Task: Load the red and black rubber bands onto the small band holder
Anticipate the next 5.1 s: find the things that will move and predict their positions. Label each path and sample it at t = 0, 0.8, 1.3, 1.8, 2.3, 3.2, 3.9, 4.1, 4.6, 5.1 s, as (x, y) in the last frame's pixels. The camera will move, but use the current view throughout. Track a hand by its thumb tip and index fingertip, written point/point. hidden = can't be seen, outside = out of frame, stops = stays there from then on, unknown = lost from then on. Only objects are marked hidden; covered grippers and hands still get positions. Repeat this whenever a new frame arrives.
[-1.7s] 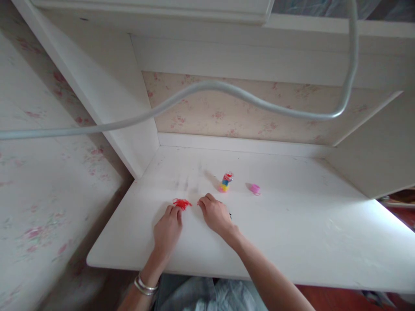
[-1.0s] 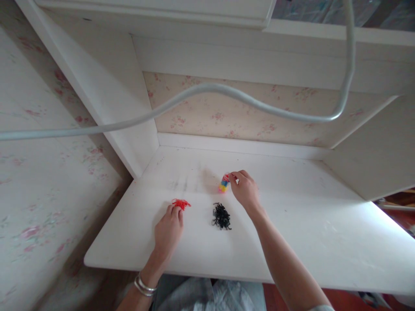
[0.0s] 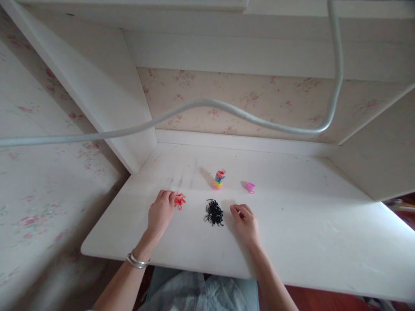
red rubber band: hidden (194, 181) (183, 195) (178, 193) (178, 192) (223, 170) hidden hidden hidden hidden
left hand: (174, 194)/(173, 196) (191, 181)/(190, 182) (183, 193)/(183, 195) (178, 192)/(178, 193) (178, 193)/(179, 192) (221, 171)/(223, 168) (189, 192)/(189, 189) (172, 211)/(173, 207) (179, 210)/(179, 208) (175, 209)/(176, 206)
right hand: (233, 207)/(230, 210) (235, 208)/(230, 209) (233, 209)/(229, 210) (231, 209)/(228, 211) (231, 209)/(228, 211) (233, 208)/(229, 211) (228, 207)/(225, 210) (199, 211)/(197, 212) (185, 201)/(186, 204) (193, 196)/(191, 199)

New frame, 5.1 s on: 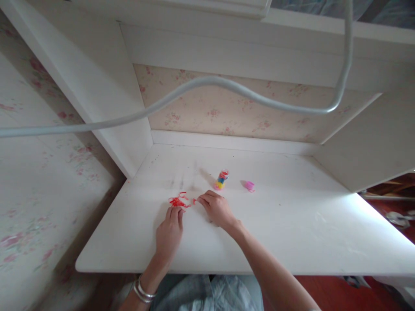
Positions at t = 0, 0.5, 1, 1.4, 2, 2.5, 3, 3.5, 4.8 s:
red rubber band: (194, 200) (201, 196) (195, 188) (221, 168) (220, 173) hidden hidden hidden hidden
red rubber band: hidden hidden hidden hidden hidden (191, 200) (222, 171) (229, 173) hidden
left hand: (181, 213)/(181, 210) (179, 213)/(181, 209) (179, 213)/(180, 209) (179, 214)/(180, 209) (179, 214)/(180, 209) (188, 201)/(190, 200) (221, 171)/(223, 172) (227, 172)/(230, 174) (180, 226)/(184, 224)
right hand: (200, 199)/(197, 201) (205, 192)/(203, 196) (196, 185)/(198, 188) (226, 169)/(222, 171) (224, 173)/(223, 178) (227, 174)/(223, 175) (246, 193)/(240, 195) (251, 207)/(247, 217) (202, 194)/(202, 196)

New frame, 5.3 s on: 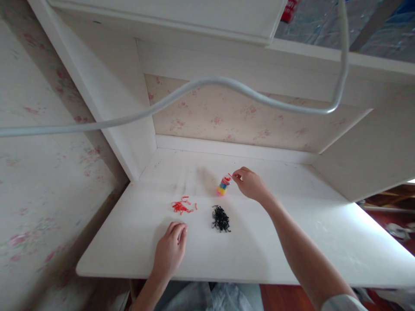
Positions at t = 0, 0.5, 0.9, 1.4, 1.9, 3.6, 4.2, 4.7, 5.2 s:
red rubber band: hidden hidden hidden (185, 200) (215, 177) hidden hidden hidden hidden
red rubber band: hidden hidden hidden hidden hidden hidden (208, 183) (228, 178) hidden
left hand: (185, 230)/(187, 228) (184, 225)/(185, 223) (182, 214)/(182, 215) (185, 202)/(183, 200) (213, 177)/(211, 177) (189, 219)/(188, 216) stops
right hand: (235, 176)/(234, 179) (238, 180)/(235, 182) (231, 215)/(227, 219) (245, 223)/(239, 225) (245, 224)/(239, 226) (210, 199)/(209, 195) (214, 185)/(211, 185) (231, 177)/(228, 177) unknown

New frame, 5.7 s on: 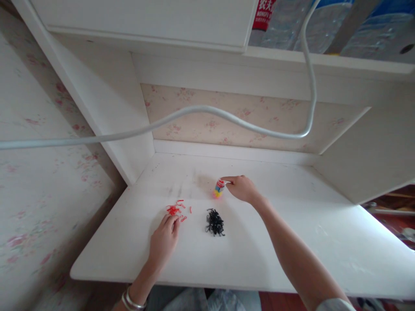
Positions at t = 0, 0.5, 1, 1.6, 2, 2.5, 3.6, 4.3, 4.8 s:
red rubber band: hidden (208, 191) (226, 180) hidden hidden hidden hidden hidden hidden
red rubber band: (191, 209) (191, 209) (191, 209) (191, 209) (191, 209) (190, 211) (221, 180) hidden hidden
red rubber band: (184, 219) (184, 219) (184, 219) (184, 219) (184, 219) (184, 218) (185, 220) (214, 185) (223, 180)
left hand: (178, 220)/(180, 219) (205, 194)/(207, 193) (223, 180)/(224, 181) (205, 192)/(205, 193) (180, 230)/(183, 227) (180, 226)/(180, 220) (182, 226)/(182, 225) (214, 188)/(214, 188) (222, 180)/(223, 182)
right hand: (232, 184)/(222, 180) (244, 210)/(237, 207) (247, 220)/(239, 218) (247, 220)/(239, 218) (216, 221)/(212, 220) (195, 211)/(193, 215) (225, 181)/(222, 183) (237, 219)/(232, 223) (239, 217)/(234, 221)

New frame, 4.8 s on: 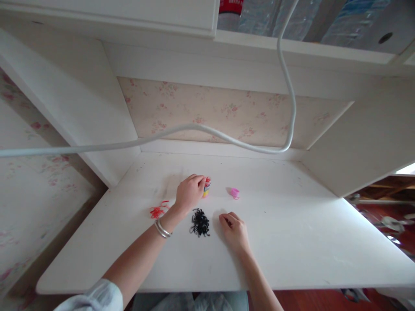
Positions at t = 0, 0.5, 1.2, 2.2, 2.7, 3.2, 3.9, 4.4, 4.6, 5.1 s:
red rubber band: hidden hidden (166, 207) (206, 178) (205, 178) hidden hidden hidden hidden hidden
red rubber band: hidden hidden hidden hidden hidden (165, 209) (207, 177) hidden hidden hidden
left hand: (204, 179)/(206, 182) (172, 208)/(175, 209) (151, 230)/(153, 226) (154, 220)/(154, 219) (149, 221)/(151, 219) (161, 209)/(163, 206) (205, 176)/(207, 175) (203, 177)/(205, 176) (194, 181)/(196, 179) (171, 232)/(176, 232)
right hand: (223, 216)/(218, 220) (222, 217)/(218, 220) (169, 209)/(170, 211) (210, 178)/(208, 181) (208, 178)/(206, 180) (213, 180)/(211, 180) (226, 220)/(223, 221) (228, 219)/(224, 221) (227, 219)/(223, 221) (192, 218)/(188, 217)

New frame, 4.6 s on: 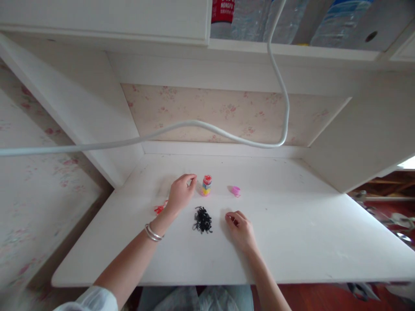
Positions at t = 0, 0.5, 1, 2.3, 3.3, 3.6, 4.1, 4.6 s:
red rubber band: (169, 200) (169, 200) (168, 201) (209, 175) hidden hidden hidden hidden
left hand: (195, 179)/(197, 177) (175, 229)/(179, 228) (174, 232)/(179, 232) (176, 233)/(181, 232) (176, 233)/(181, 233) (176, 234)/(181, 233) (158, 218)/(158, 213) (160, 211)/(161, 205)
right hand: (228, 216)/(225, 218) (194, 215)/(190, 214) (170, 199)/(170, 202) (212, 178)/(207, 176) (213, 185)/(204, 181) (214, 183)/(205, 178) (227, 205)/(221, 199) (227, 214)/(222, 211)

